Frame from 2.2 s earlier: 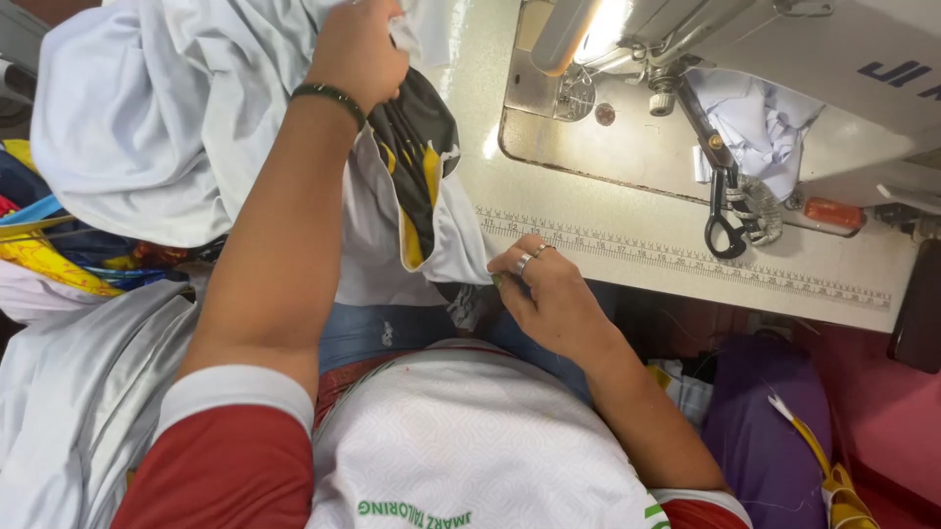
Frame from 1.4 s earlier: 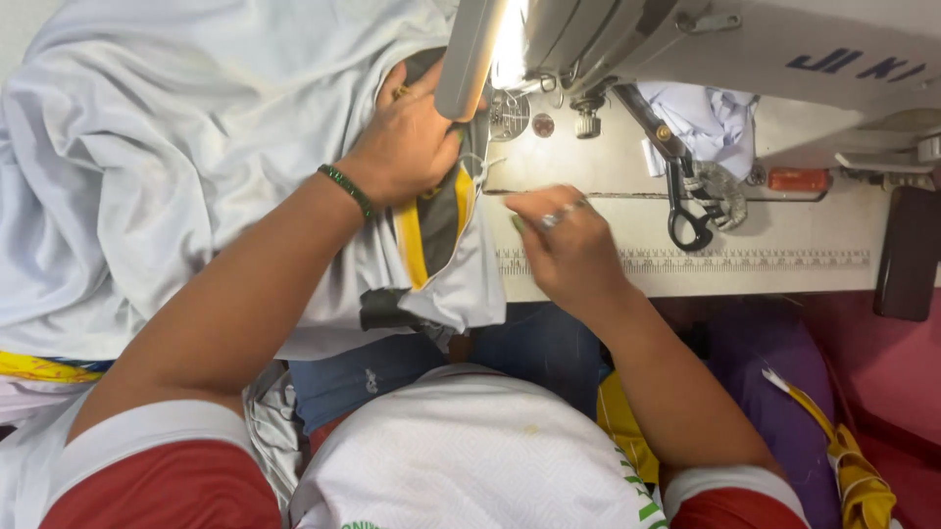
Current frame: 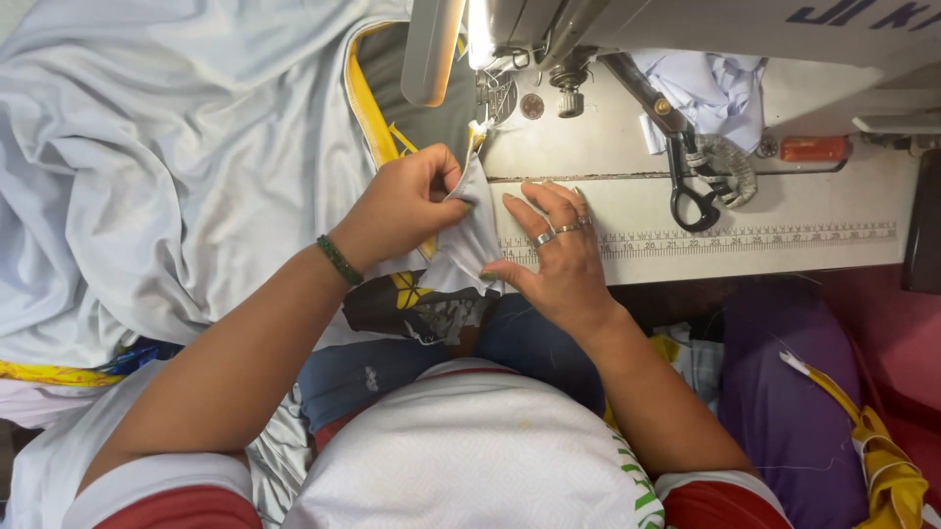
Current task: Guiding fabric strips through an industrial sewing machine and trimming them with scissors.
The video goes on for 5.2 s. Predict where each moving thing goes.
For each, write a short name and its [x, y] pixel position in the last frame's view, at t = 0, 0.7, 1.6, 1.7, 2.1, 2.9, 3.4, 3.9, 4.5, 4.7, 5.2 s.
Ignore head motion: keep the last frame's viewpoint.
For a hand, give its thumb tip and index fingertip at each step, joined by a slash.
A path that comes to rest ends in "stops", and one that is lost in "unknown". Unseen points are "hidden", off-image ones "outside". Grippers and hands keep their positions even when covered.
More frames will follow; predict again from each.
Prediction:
white jersey with dark panel and yellow trim: [243, 176] [272, 142] [288, 134] [289, 134] [287, 137] [286, 135] [292, 131] [291, 111] [282, 119] [288, 117] [278, 115]
left hand: [461, 208]/[452, 196] [465, 165]/[466, 142] [469, 143]/[483, 137] [470, 142]/[483, 136] [477, 135]/[481, 135] [478, 225]/[490, 149] [474, 220]/[486, 147] [461, 200]/[476, 119] [465, 190]/[480, 115] [460, 194]/[478, 115] [462, 185]/[477, 108]
right hand: [484, 270]/[506, 197] [489, 238]/[497, 204] [486, 241]/[494, 189] [485, 241]/[495, 188] [484, 242]/[498, 187] [524, 140]/[499, 113] [493, 169]/[495, 121] [486, 157]/[501, 101] [488, 153]/[502, 97] [490, 149]/[504, 98] [560, 134]/[611, 115]

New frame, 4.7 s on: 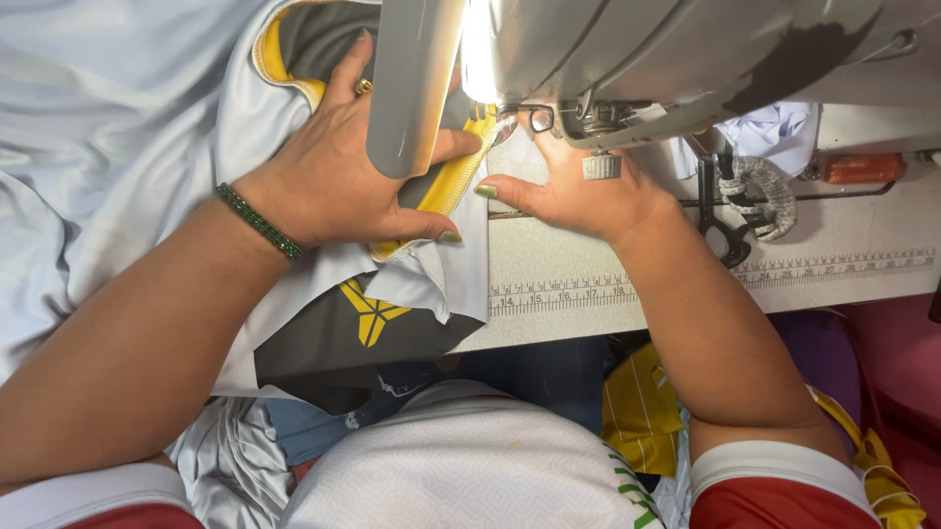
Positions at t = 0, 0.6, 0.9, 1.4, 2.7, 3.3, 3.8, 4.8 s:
white jersey with dark panel and yellow trim: [221, 154] [204, 158] [208, 162] [210, 152] [223, 147] [196, 166] [191, 203] [189, 187]
left hand: [449, 243]/[471, 143] [451, 233]/[470, 136] [451, 232]/[473, 139] [449, 241]/[472, 151] [459, 172]/[473, 143] [473, 166]/[457, 142] [464, 241]/[466, 179] [460, 242]/[456, 156]
right hand: [486, 182]/[504, 114] [574, 169]/[634, 137] [884, 177]/[889, 176] [865, 146]/[863, 154] [472, 254]/[482, 207] [479, 209]/[475, 160] [507, 263]/[494, 261] [517, 273]/[490, 265]

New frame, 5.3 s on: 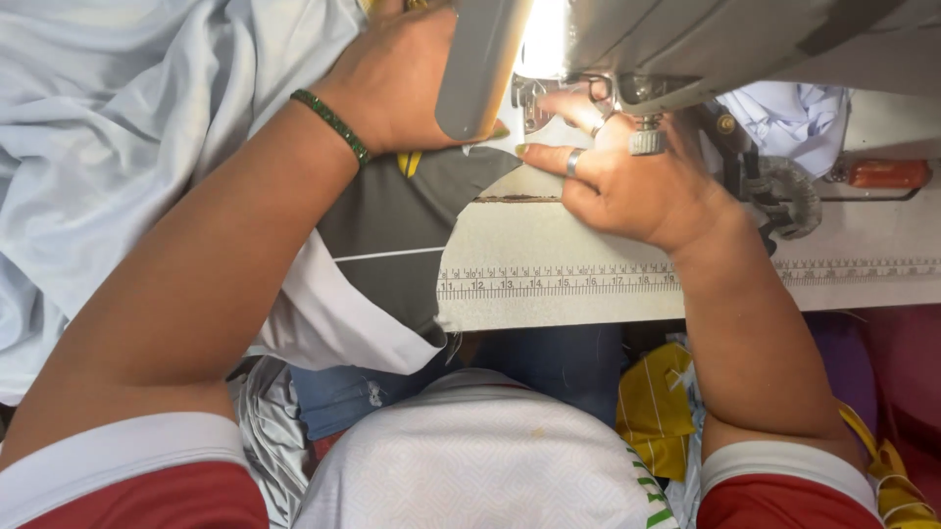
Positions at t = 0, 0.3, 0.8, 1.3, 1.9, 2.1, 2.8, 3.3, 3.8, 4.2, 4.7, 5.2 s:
white jersey with dark panel and yellow trim: [228, 125] [182, 138] [173, 199] [63, 214] [194, 231] [263, 226] [297, 168] [303, 169] [306, 169] [309, 167] [245, 167] [250, 149]
left hand: [499, 125]/[479, 58] [498, 65]/[484, 9] [284, 283]/[266, 247] [249, 36]/outside [436, 444]/[426, 438] [517, 388]/[509, 373] [494, 194]/[486, 184] [500, 189]/[489, 186] [499, 184]/[490, 179] [569, 246]/[589, 204] [501, 199]/[514, 149] [496, 178]/[511, 130]
right hand: [575, 166]/[522, 152] [692, 109]/[686, 103] [603, 237]/[569, 212] [496, 247]/[479, 237] [527, 179]/[527, 162] [600, 180]/[605, 150] [549, 280]/[597, 232] [554, 256]/[573, 222] [559, 260]/[585, 209] [558, 260]/[587, 203] [500, 215]/[517, 147] [509, 196]/[522, 125]

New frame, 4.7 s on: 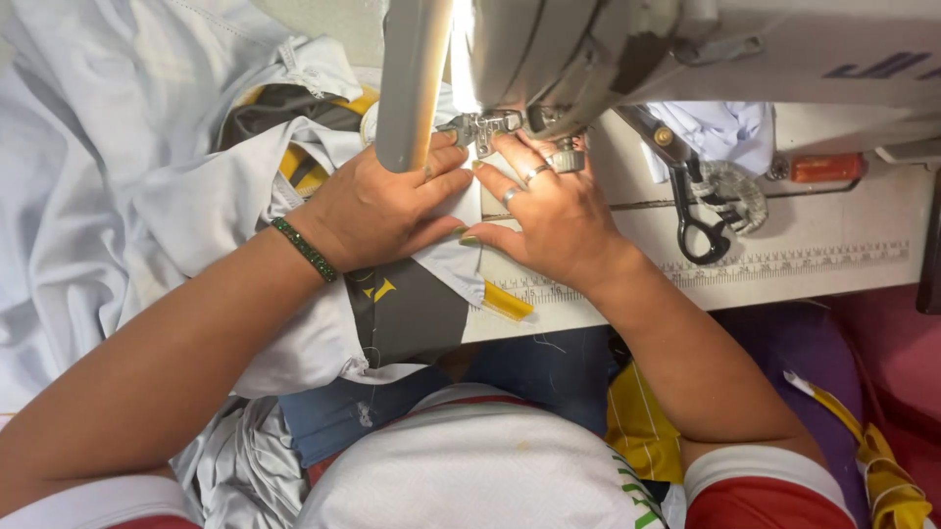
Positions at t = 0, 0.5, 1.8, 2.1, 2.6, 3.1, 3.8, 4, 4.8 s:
white jersey with dark panel and yellow trim: [221, 206] [226, 189] [190, 238] [188, 207] [195, 215] [201, 218] [208, 213] [208, 209] [187, 192]
left hand: [463, 218]/[470, 172] [458, 199]/[467, 155] [439, 217]/[431, 205] [433, 197]/[433, 191] [467, 192]/[468, 182] [471, 231]/[447, 231] [479, 252]/[447, 232] [468, 215]/[461, 181] [459, 155]/[450, 70]
right hand: [465, 233]/[475, 169] [472, 215]/[478, 149] [486, 276]/[496, 234] [476, 262]/[494, 211] [522, 204]/[505, 179] [464, 290]/[521, 178] [466, 306]/[477, 247] [468, 313]/[477, 251] [478, 216]/[473, 185]

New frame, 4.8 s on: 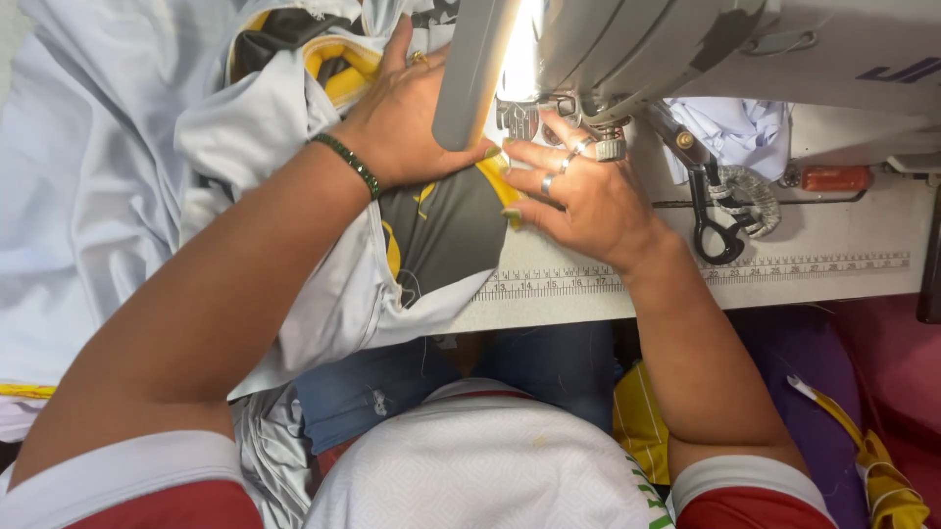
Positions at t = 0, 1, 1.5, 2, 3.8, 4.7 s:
white jersey with dark panel and yellow trim: [235, 169] [240, 155] [248, 158] [243, 147] [209, 141] [147, 183]
large black tailor's scissors: [695, 159] [695, 159] [695, 159] [695, 159] [695, 159] [703, 178]
left hand: [495, 146]/[489, 66] [502, 184]/[493, 131] [504, 185]/[484, 139] [513, 154]/[465, 111] [508, 153]/[444, 11] [359, 109]/[356, 53]
right hand: [508, 206]/[505, 176] [515, 182]/[517, 154] [518, 169]/[516, 140] [593, 153]/[597, 143] outside [733, 248]/[739, 177]

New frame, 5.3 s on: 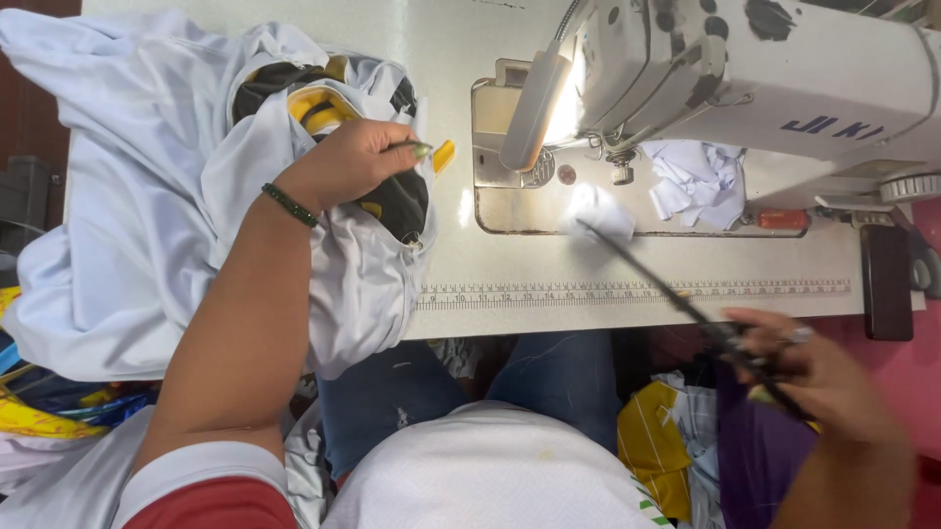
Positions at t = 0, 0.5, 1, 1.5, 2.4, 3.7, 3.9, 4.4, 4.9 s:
white jersey with dark panel and yellow trim: [221, 198] [220, 188] [226, 209] [238, 222] [223, 257] [276, 252] [280, 256] [287, 260] [287, 206]
large black tailor's scissors: [706, 323] [527, 240] [704, 318] [674, 362] [521, 284] [638, 373] [614, 373] [628, 382] [597, 322]
white fabric strip: [598, 215] [581, 244] [596, 242] [616, 228] stops
left hand: [413, 152]/[411, 174] [428, 178]/[423, 183] [443, 162]/[431, 176] [432, 167]/[436, 159] [415, 194]/[420, 193] [473, 285]/[500, 244] [465, 301]/[507, 255] [499, 365]/[513, 330] [463, 162]/[458, 164]
right hand: [745, 388]/[733, 313] [590, 301]/[531, 267] [723, 373]/[702, 324] [705, 446]/[638, 345] [543, 376]/[550, 252] [672, 436]/[603, 361] [661, 441]/[596, 370] [684, 444]/[615, 378] [615, 406]/[589, 344]

